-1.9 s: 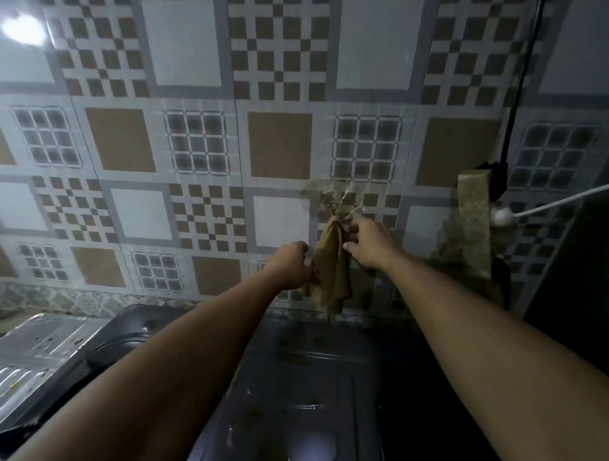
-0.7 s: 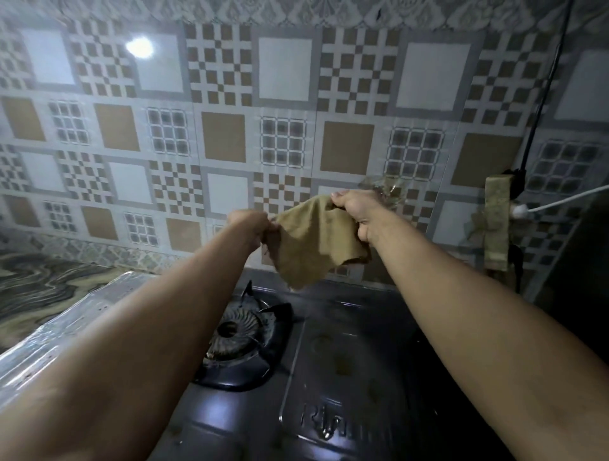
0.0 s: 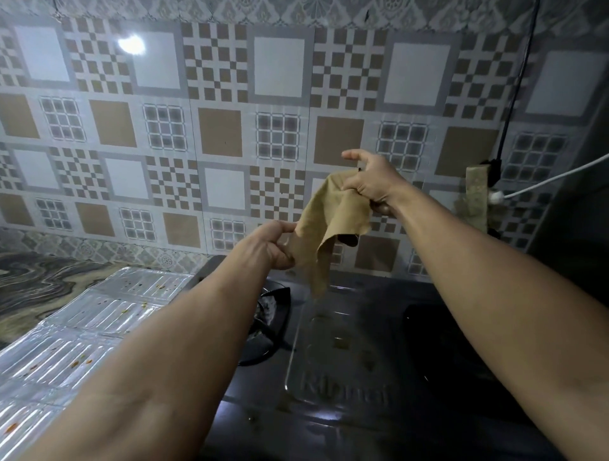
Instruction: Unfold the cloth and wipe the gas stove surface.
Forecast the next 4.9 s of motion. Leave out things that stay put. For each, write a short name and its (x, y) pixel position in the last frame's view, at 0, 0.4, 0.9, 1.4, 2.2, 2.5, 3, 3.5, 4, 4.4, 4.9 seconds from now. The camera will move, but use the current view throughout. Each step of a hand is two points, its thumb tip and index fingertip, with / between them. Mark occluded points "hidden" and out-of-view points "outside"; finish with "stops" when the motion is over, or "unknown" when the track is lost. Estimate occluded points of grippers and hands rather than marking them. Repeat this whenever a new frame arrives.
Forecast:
tan cleaning cloth: (325, 221) (318, 218) (310, 229) (313, 247) (332, 243) (324, 282) (284, 274) (226, 271) (210, 277) (229, 264) (283, 275)
left hand: (308, 229)/(310, 240) (274, 193)/(279, 179) (257, 192)/(267, 197) (295, 218)/(296, 218) (309, 230)/(310, 234) (227, 267)/(214, 262) (202, 274)/(182, 288) (186, 280)/(178, 299) (180, 284)/(168, 298) (184, 285)/(170, 294) (259, 263)/(251, 257)
right hand: (346, 190)/(342, 156) (358, 194)/(354, 183) (351, 203)/(354, 198) (332, 220)/(331, 220) (344, 225)/(327, 228) (312, 249)/(315, 253) (285, 272)/(288, 257) (213, 266)/(206, 254) (197, 272)/(191, 272) (237, 266)/(225, 258) (263, 275)/(258, 261)

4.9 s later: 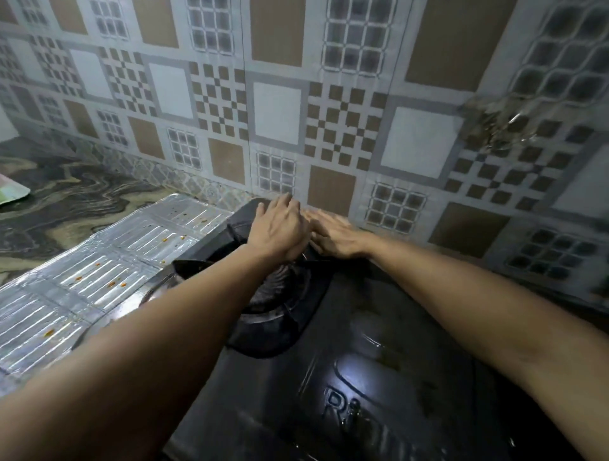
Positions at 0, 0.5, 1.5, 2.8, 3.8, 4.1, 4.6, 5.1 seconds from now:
tan cleaning cloth: (332, 236) (406, 266) (513, 295) (352, 292) (266, 396) (195, 376) (163, 365) (253, 405)
left hand: (302, 218)/(295, 208) (353, 238)/(330, 217) (398, 253)/(389, 235) (324, 233)/(305, 210) (322, 226)/(292, 194) (245, 232)/(226, 205) (226, 257)/(227, 234) (216, 256)/(225, 255)
right hand: (307, 233)/(304, 213) (407, 264)/(402, 239) (495, 283)/(512, 274) (342, 323)/(342, 283) outside/(262, 387) (171, 449)/(195, 363) (161, 421)/(181, 348) outside/(259, 373)

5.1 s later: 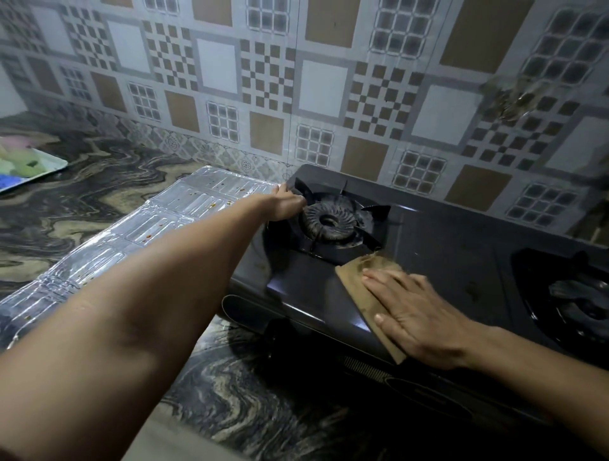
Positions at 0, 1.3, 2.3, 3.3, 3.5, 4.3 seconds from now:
tan cleaning cloth: (366, 290) (244, 230) (275, 199) (278, 195) (281, 191) (355, 186)
left hand: (299, 203)/(297, 205) (208, 209)/(222, 229) (254, 238)/(234, 238) (260, 216)/(266, 225) (263, 215)/(262, 223) (308, 179)/(286, 176)
right hand: (378, 315)/(360, 275) (261, 218)/(265, 216) (274, 202)/(250, 204) (278, 194)/(272, 192) (285, 187)/(278, 186) (357, 190)/(352, 179)

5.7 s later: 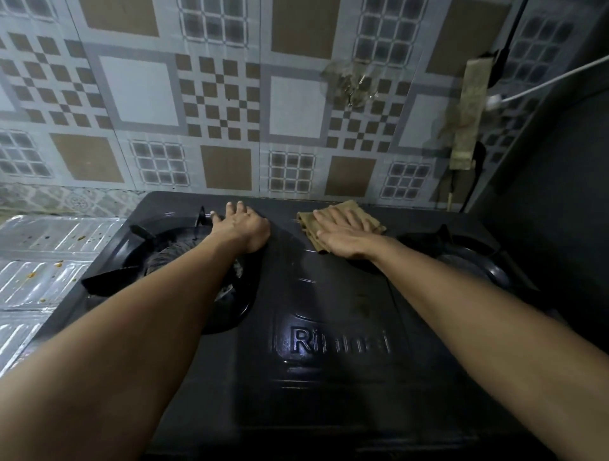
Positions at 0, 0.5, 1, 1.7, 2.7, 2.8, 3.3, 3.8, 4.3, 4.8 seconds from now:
tan cleaning cloth: (339, 222) (315, 220) (323, 246) (354, 212) (499, 247) (513, 261) (567, 339) (560, 352) (514, 398) (468, 380)
left hand: (262, 218)/(245, 206) (257, 214)/(248, 217) (257, 216)/(248, 217) (338, 211)/(319, 212) (449, 225)/(440, 218) (448, 226)/(439, 219) (474, 232)/(451, 201) (476, 264)/(457, 250) (470, 261)/(453, 252) (475, 256)/(459, 245)
right hand: (318, 230)/(315, 211) (291, 224)/(305, 202) (300, 249)/(315, 224) (355, 214)/(361, 197) (489, 248)/(478, 249) (502, 262)/(491, 265) (562, 342)/(571, 312) (561, 363)/(579, 336) (493, 397)/(548, 381) (448, 379)/(479, 341)

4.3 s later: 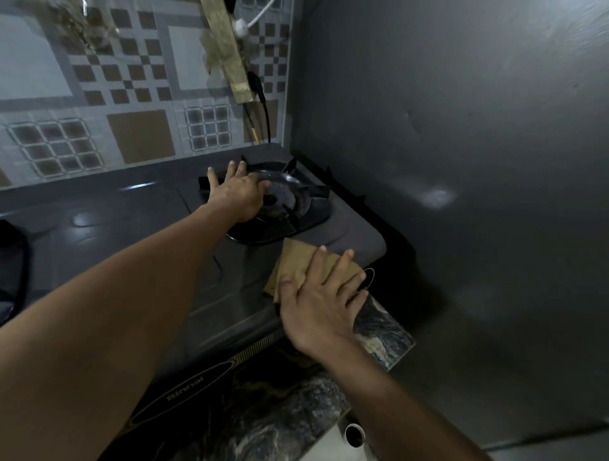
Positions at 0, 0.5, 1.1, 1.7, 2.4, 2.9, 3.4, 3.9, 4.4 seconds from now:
tan cleaning cloth: (306, 268) (271, 272) (208, 297) (146, 236) (122, 191) (124, 191) (80, 286) (62, 343) (245, 266)
left hand: (265, 180)/(257, 179) (263, 173)/(256, 170) (94, 195)/(66, 192) (34, 222)/outside outside outside outside outside (21, 265)/(24, 254)
right hand: (291, 275)/(325, 245) (251, 278)/(275, 239) (198, 315)/(207, 263) (139, 237)/(145, 206) (108, 193)/(113, 172) (105, 194)/(120, 172) (49, 300)/(38, 257) (18, 368)/(22, 310) (212, 266)/(250, 248)

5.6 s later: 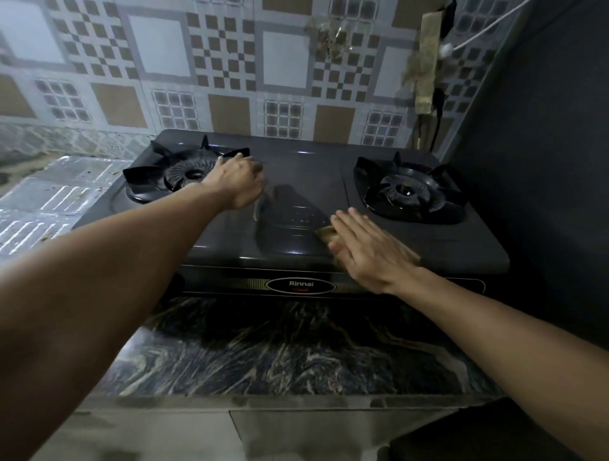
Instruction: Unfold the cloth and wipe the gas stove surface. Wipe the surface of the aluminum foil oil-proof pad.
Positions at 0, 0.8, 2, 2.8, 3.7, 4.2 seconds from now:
tan cleaning cloth: (362, 243) (154, 239) (250, 242) (462, 256) (420, 320) (262, 269)
left hand: (260, 169)/(256, 179) (30, 199)/(59, 227) (180, 169)/(180, 184) (348, 225)/(335, 206) (328, 217)/(330, 215) (227, 257)/(238, 253)
right hand: (332, 244)/(335, 214) (140, 263)/(144, 216) (240, 277)/(245, 237) (466, 236)/(469, 221) (423, 286)/(416, 292) (265, 229)/(264, 248)

